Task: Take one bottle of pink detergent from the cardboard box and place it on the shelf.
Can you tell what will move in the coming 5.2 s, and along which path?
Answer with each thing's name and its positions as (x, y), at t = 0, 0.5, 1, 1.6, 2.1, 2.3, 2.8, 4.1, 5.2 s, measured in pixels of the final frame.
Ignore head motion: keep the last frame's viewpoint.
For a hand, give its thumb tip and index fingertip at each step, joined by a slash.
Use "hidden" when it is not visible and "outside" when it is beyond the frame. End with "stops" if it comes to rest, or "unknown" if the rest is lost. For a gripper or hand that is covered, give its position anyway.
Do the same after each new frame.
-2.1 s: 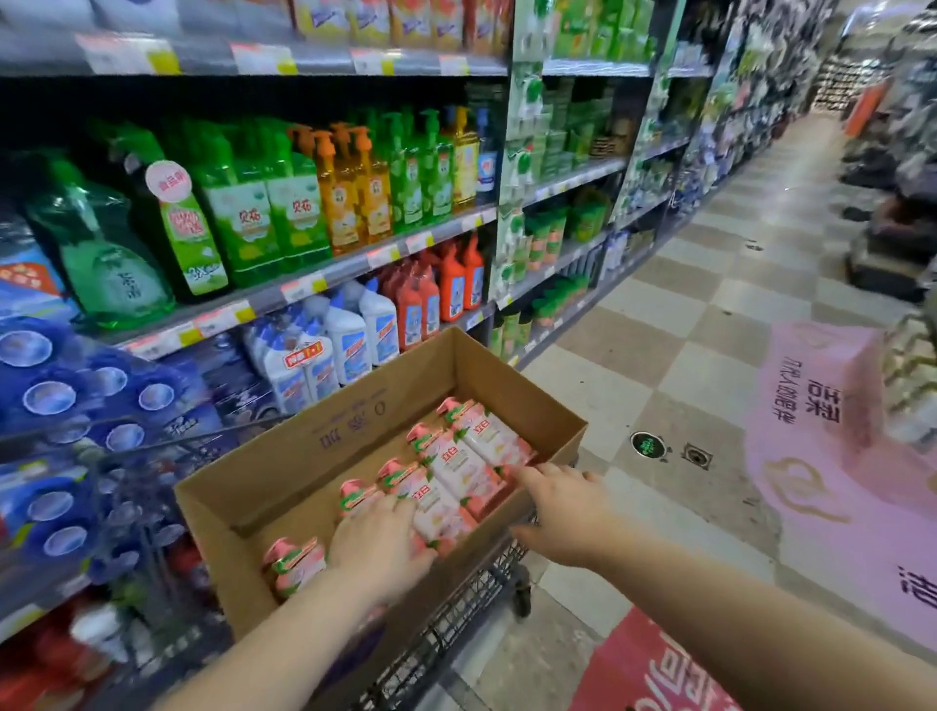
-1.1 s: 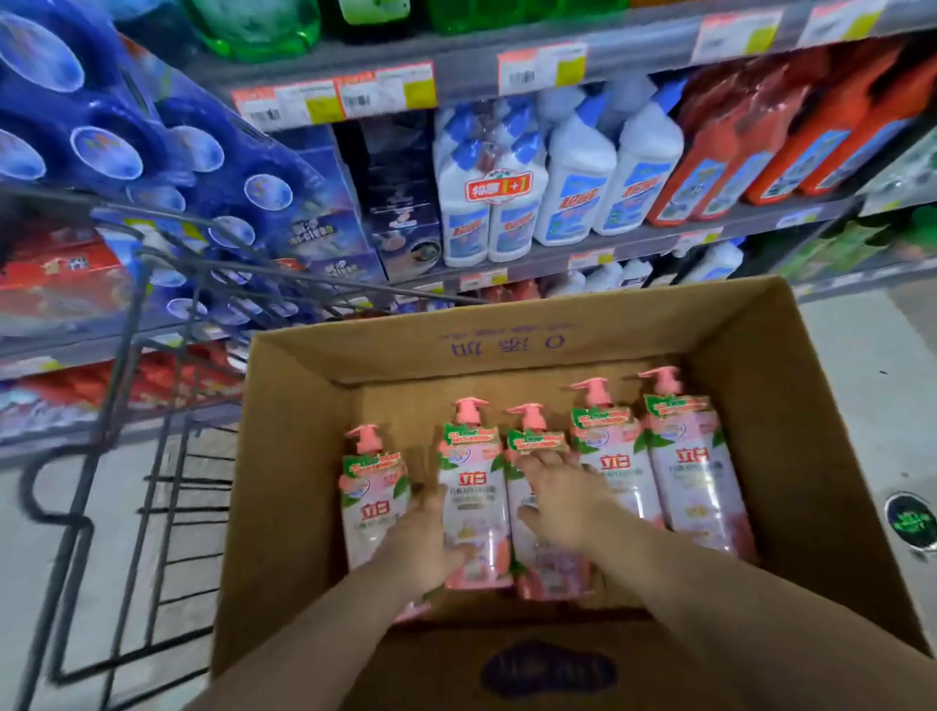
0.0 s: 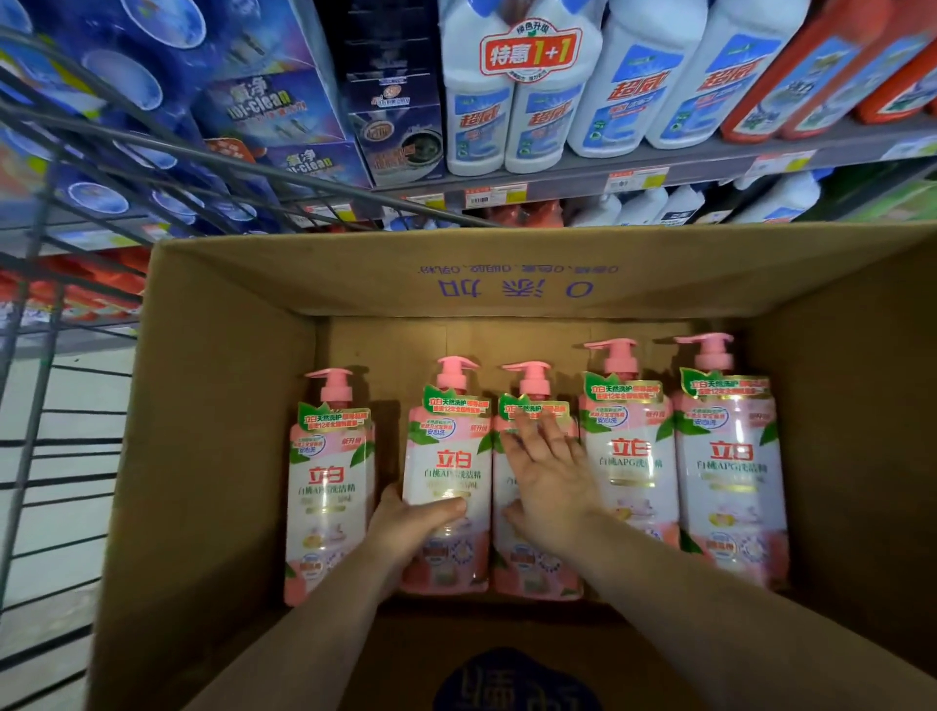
pink pump detergent bottle: (447, 487) (451, 497) (392, 506) hidden hidden hidden hidden hidden hidden
left hand: (471, 509)/(440, 491) (470, 534)/(447, 483) (445, 598)/(414, 494) unknown
right hand: (497, 491)/(502, 415) (436, 485)/(491, 389) (354, 487)/(425, 269) unknown

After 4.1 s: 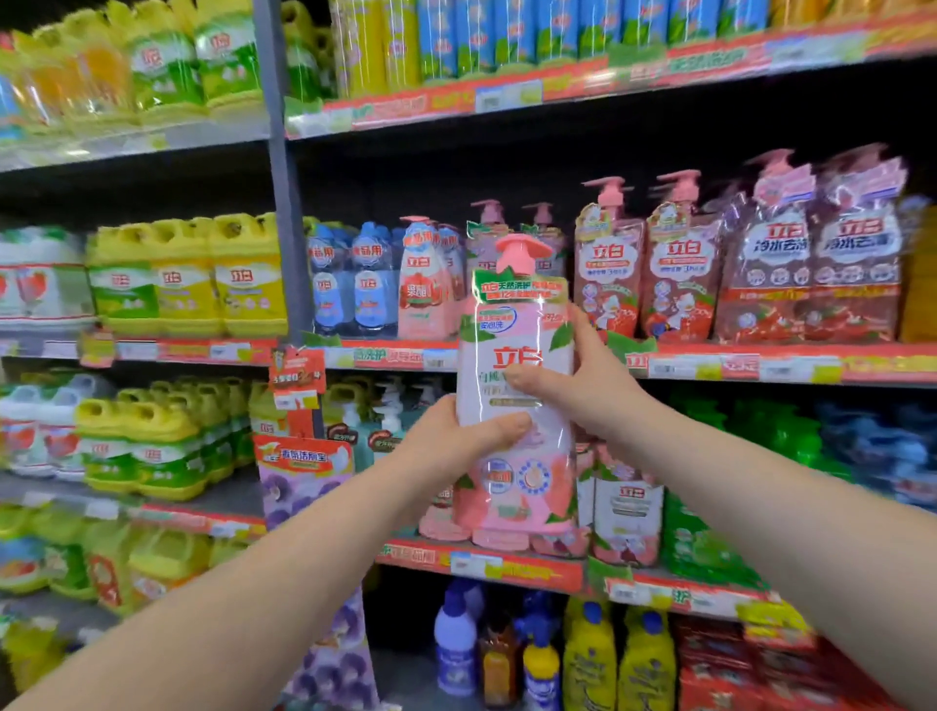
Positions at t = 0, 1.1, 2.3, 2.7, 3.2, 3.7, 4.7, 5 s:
pink pump detergent bottle: (515, 396) (513, 264) (537, 275) (537, 275) (539, 274) (530, 274) stops
left hand: (523, 417)/(525, 405) (520, 289)/(518, 278) (446, 268)/(443, 244) (442, 270)/(436, 265) (443, 271)/(436, 262) (455, 276)/(444, 258) (567, 411)/(573, 371) (774, 570)/(768, 487)
right hand: (502, 373)/(535, 310) (505, 262)/(536, 212) (526, 281)/(571, 225) (523, 304)/(571, 242) (526, 302)/(572, 246) (525, 296)/(548, 253) (633, 424)/(662, 369) (920, 614)/outside

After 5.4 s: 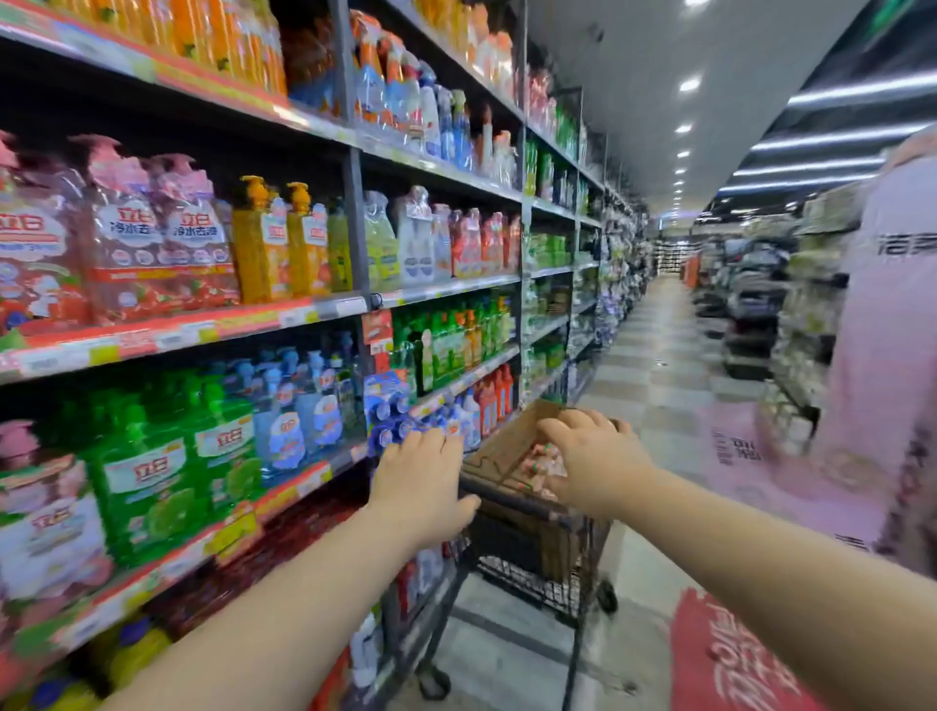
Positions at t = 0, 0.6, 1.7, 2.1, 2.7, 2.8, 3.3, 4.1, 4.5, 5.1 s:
pink pump detergent bottle: hidden hidden (560, 492) (560, 492) (560, 492) (560, 492) (560, 492) (555, 504) (557, 485) (539, 413)
left hand: (481, 492)/(455, 449) (584, 440)/(569, 409) (607, 423)/(588, 412) (573, 426)/(554, 420) (558, 467)/(538, 467) (559, 476)/(538, 480) (563, 496)/(557, 497) (566, 504)/(556, 507) (567, 483)/(560, 487) (550, 414)/(538, 417)
right hand: (539, 471)/(535, 416) (630, 422)/(625, 394) (630, 400)/(619, 384) (587, 408)/(576, 395) (564, 460)/(550, 454) (563, 469)/(549, 463) (565, 497)/(547, 484) (547, 500)/(546, 498) (551, 484)/(547, 484) (534, 413)/(527, 407)

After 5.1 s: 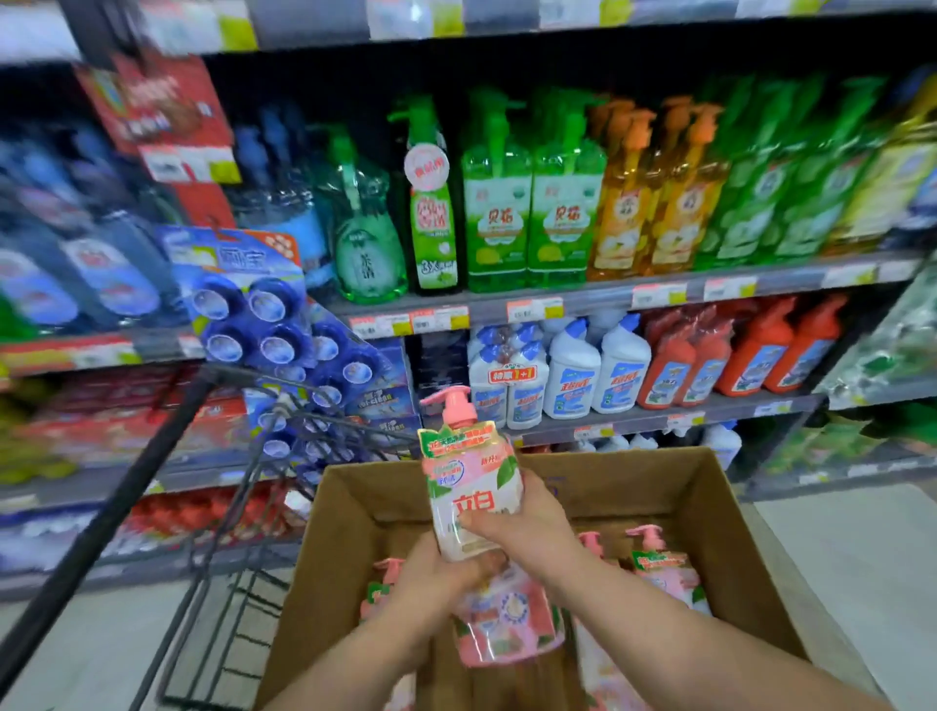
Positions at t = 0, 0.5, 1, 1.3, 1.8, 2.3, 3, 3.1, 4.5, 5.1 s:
pink pump detergent bottle: (486, 534) (313, 506) outside hidden hidden hidden outside outside outside outside
left hand: (512, 565)/(497, 535) (342, 532)/(327, 498) outside unknown
right hand: (461, 524)/(473, 489) (272, 497)/(293, 445) outside unknown

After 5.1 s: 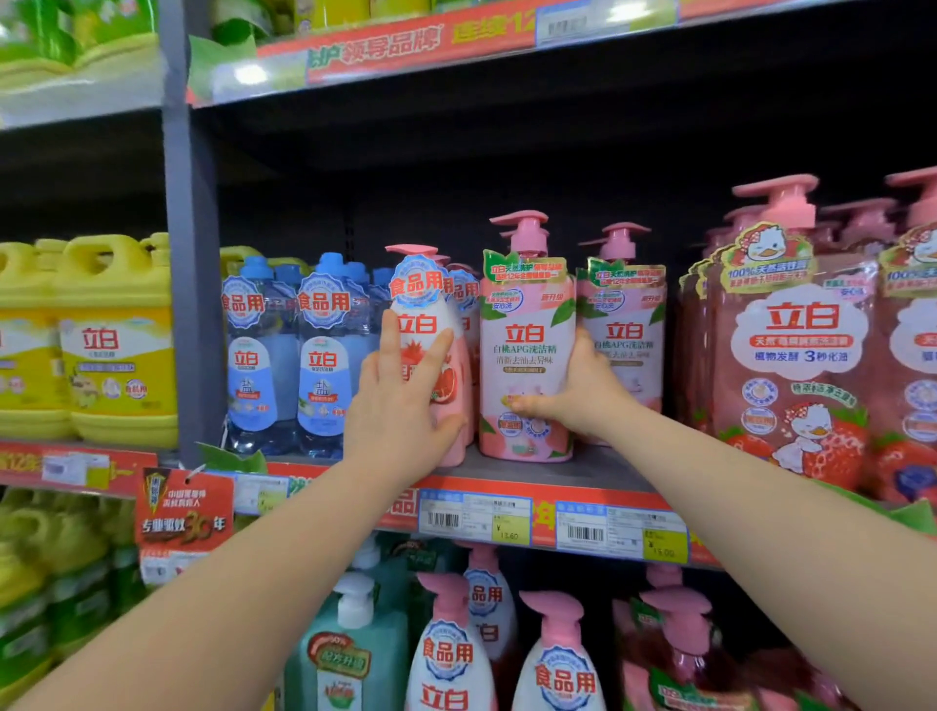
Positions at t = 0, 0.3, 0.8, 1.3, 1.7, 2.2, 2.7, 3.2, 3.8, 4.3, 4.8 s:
left hand: (459, 412)/(442, 324) (458, 411)/(443, 325) (453, 406)/(439, 321) (680, 700)/(622, 563) unknown
right hand: (505, 404)/(560, 331) (504, 405)/(563, 333) (519, 403)/(575, 326) (806, 679)/(806, 547) unknown

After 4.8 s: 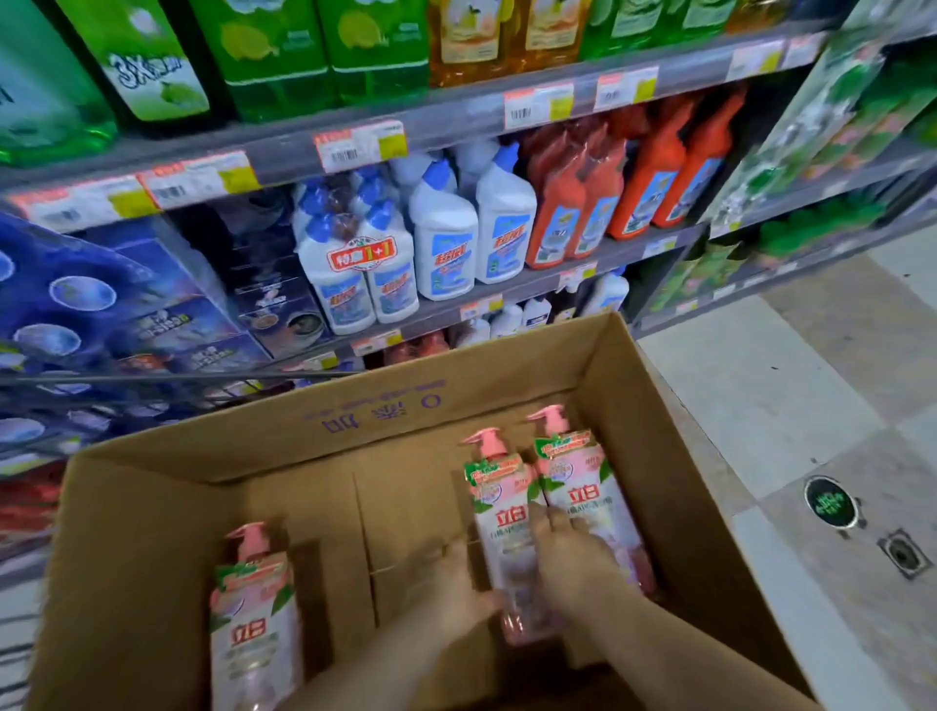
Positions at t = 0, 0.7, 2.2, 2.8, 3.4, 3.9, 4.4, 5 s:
pink pump detergent bottle: (515, 540) (483, 546) (241, 672) hidden hidden hidden hidden hidden
left hand: (515, 590)/(468, 536) (502, 591)/(500, 565) outside/(230, 647) unknown
right hand: (537, 574)/(532, 497) (471, 542)/(501, 497) (151, 673)/(181, 628) unknown

